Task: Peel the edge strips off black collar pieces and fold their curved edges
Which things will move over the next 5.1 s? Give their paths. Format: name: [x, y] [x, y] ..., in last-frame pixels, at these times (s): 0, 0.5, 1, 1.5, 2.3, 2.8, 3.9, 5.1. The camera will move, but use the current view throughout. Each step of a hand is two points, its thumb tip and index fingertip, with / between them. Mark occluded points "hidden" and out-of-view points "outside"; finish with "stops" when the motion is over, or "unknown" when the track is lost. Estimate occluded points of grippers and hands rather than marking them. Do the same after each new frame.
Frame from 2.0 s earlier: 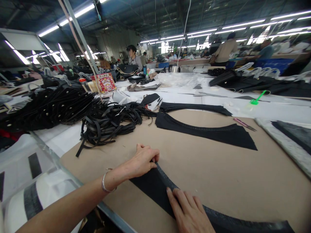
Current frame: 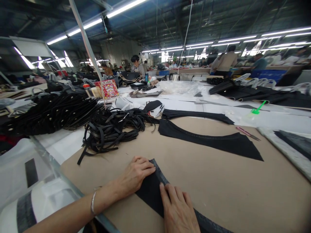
black curved collar piece: [194, 221] [188, 219] [188, 217] [188, 215] [190, 215] [195, 226] [190, 232] outside
left hand: [148, 173]/[158, 173] [151, 166]/[160, 165] [152, 165]/[157, 171] [148, 165]/[156, 171] [151, 171]/[160, 173] [148, 177]/[161, 177] [158, 195]/[172, 192] [174, 203]/[184, 209]
right hand: [169, 203]/[161, 186] [161, 176]/[162, 169] [162, 177]/[157, 173] [166, 185]/[155, 175] [166, 185]/[156, 176] [169, 188]/[161, 187] [181, 205]/[176, 204] [191, 216]/[186, 215]

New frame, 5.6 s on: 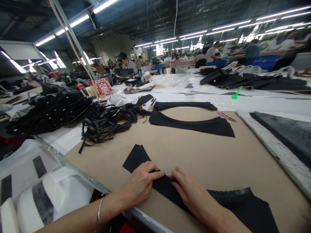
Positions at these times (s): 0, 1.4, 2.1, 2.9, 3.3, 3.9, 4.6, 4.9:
black curved collar piece: [170, 191] [167, 195] [165, 196] [163, 190] [162, 190] [163, 192] [163, 194] [164, 196]
left hand: [155, 176]/[167, 175] [158, 185]/[170, 182] [156, 190]/[172, 186] [169, 194]/[177, 198] [167, 198]/[181, 198] [177, 200]/[184, 204] [181, 205]/[190, 211] [176, 210]/[192, 211]
right hand: [176, 182]/[171, 183] [178, 191]/[172, 193] [177, 195]/[172, 196] [183, 198]/[179, 200] [184, 205]/[181, 204] [191, 210]/[186, 208] [199, 217]/[193, 219] [205, 223]/[197, 225]

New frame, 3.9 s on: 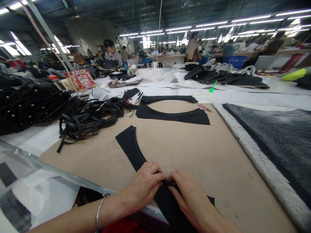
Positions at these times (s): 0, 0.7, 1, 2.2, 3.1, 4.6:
black curved collar piece: [149, 176] [149, 178] [150, 180] [154, 181] [157, 184] [162, 188]
left hand: [161, 181]/[167, 183] [164, 183]/[171, 187] [160, 189]/[173, 187] [172, 195]/[185, 194] [176, 204]/[190, 198] [184, 207]/[204, 204]
right hand: [173, 187]/[168, 186] [178, 191]/[174, 193] [183, 194]/[177, 197] [190, 199]/[186, 202] [199, 203]/[195, 208] [234, 215]/[213, 204]

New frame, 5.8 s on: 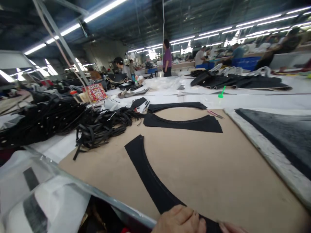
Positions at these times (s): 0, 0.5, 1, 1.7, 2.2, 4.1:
black curved collar piece: [160, 196] [151, 182] [180, 146] [174, 125] [202, 127] [202, 127]
left hand: [199, 226]/[202, 223] [133, 143]/[133, 137] [144, 125]/[144, 124] [165, 128]/[166, 125] [241, 170]/[250, 171] unknown

